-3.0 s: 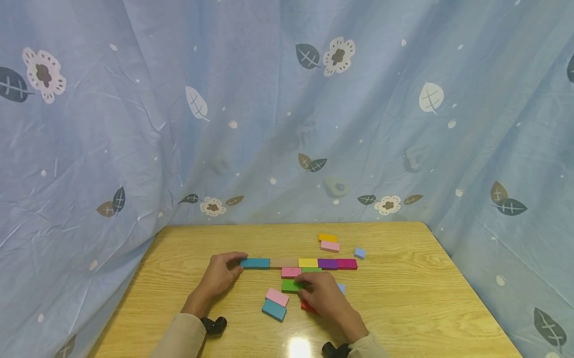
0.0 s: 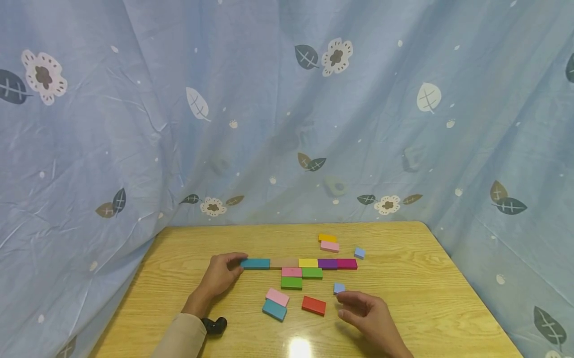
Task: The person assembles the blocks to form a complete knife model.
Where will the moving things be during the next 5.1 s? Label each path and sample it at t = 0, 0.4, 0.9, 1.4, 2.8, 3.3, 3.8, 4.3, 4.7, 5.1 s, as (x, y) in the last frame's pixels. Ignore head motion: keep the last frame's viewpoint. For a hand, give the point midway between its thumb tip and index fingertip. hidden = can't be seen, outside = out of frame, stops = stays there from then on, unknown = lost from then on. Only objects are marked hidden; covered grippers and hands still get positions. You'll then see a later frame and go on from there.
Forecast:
red rectangular block: (314, 306) (314, 306) (313, 305) (314, 307) (322, 279) (313, 282) stops
right hand: (340, 305) (327, 307) (320, 309) (321, 309) (331, 279) (321, 281) (320, 284) stops

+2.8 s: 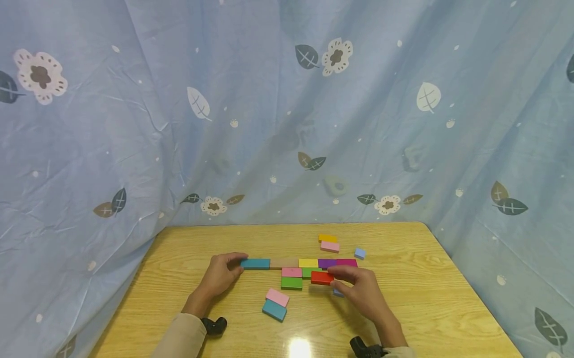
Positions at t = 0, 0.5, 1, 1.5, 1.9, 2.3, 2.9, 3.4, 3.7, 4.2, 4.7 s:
red rectangular block: (322, 278) (313, 282) stops
right hand: (331, 279) (321, 281) (320, 284) (318, 284) (317, 284) (316, 284) (302, 285) (297, 284) (297, 285) (304, 289) (294, 298)

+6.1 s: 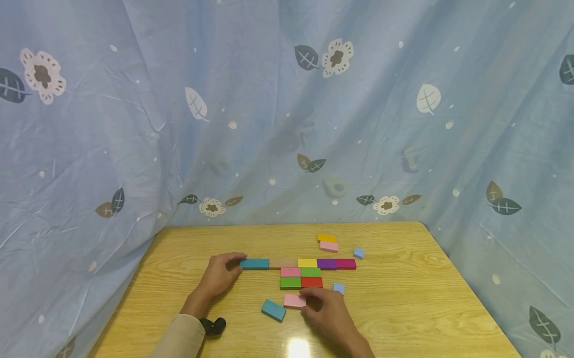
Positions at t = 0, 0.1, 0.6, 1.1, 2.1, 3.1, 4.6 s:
left hand: (245, 265) (245, 265) (245, 265) (245, 264) (245, 264) (251, 261) (288, 293)
right hand: (302, 303) (301, 303) (299, 295) (297, 297) (294, 296) (299, 297) (281, 314)

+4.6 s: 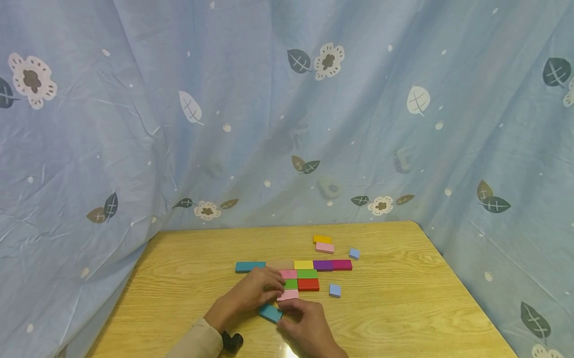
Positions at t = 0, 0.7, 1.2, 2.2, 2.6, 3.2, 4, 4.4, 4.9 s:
short teal block: (271, 313) (271, 313) (276, 315) (331, 294) (317, 294) (311, 295) stops
left hand: (284, 296) (283, 296) (283, 296) (283, 296) (284, 297) (283, 296) (284, 296) (287, 293) (305, 298)
right hand: (278, 316) (277, 317) (283, 316) (340, 296) (326, 296) (319, 296) (316, 298) (319, 291) (341, 259)

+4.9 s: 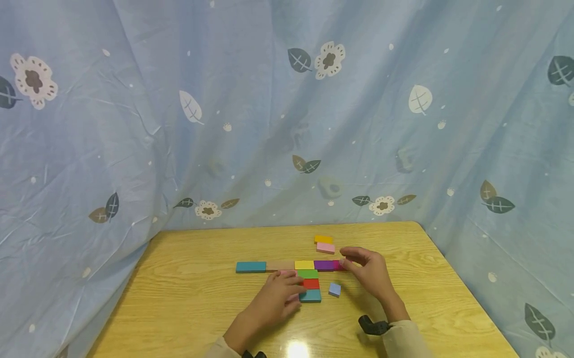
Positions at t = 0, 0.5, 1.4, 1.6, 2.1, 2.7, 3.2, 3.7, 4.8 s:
light pink rectangular block: (326, 248) (326, 248) (326, 247) (326, 247) (327, 247) (346, 261) (340, 270) (330, 272) (328, 274)
right hand: (342, 259) (342, 249) (335, 247) (334, 248) (334, 247) (355, 261) (348, 269) (339, 272) (335, 274)

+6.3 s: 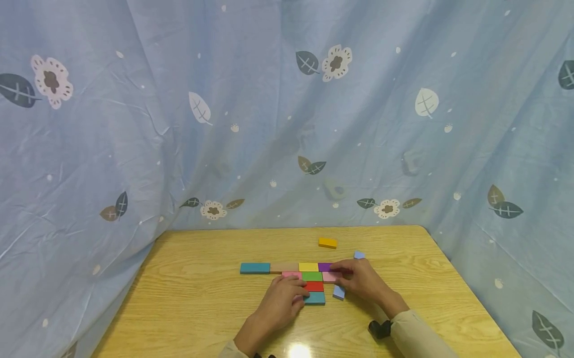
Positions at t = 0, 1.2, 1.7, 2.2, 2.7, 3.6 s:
orange-yellow rectangular block: (327, 243) (327, 243) (327, 243) (328, 242) (330, 240) (323, 282)
right hand: (334, 277) (340, 237) (338, 239) (336, 243) (338, 241) (334, 284)

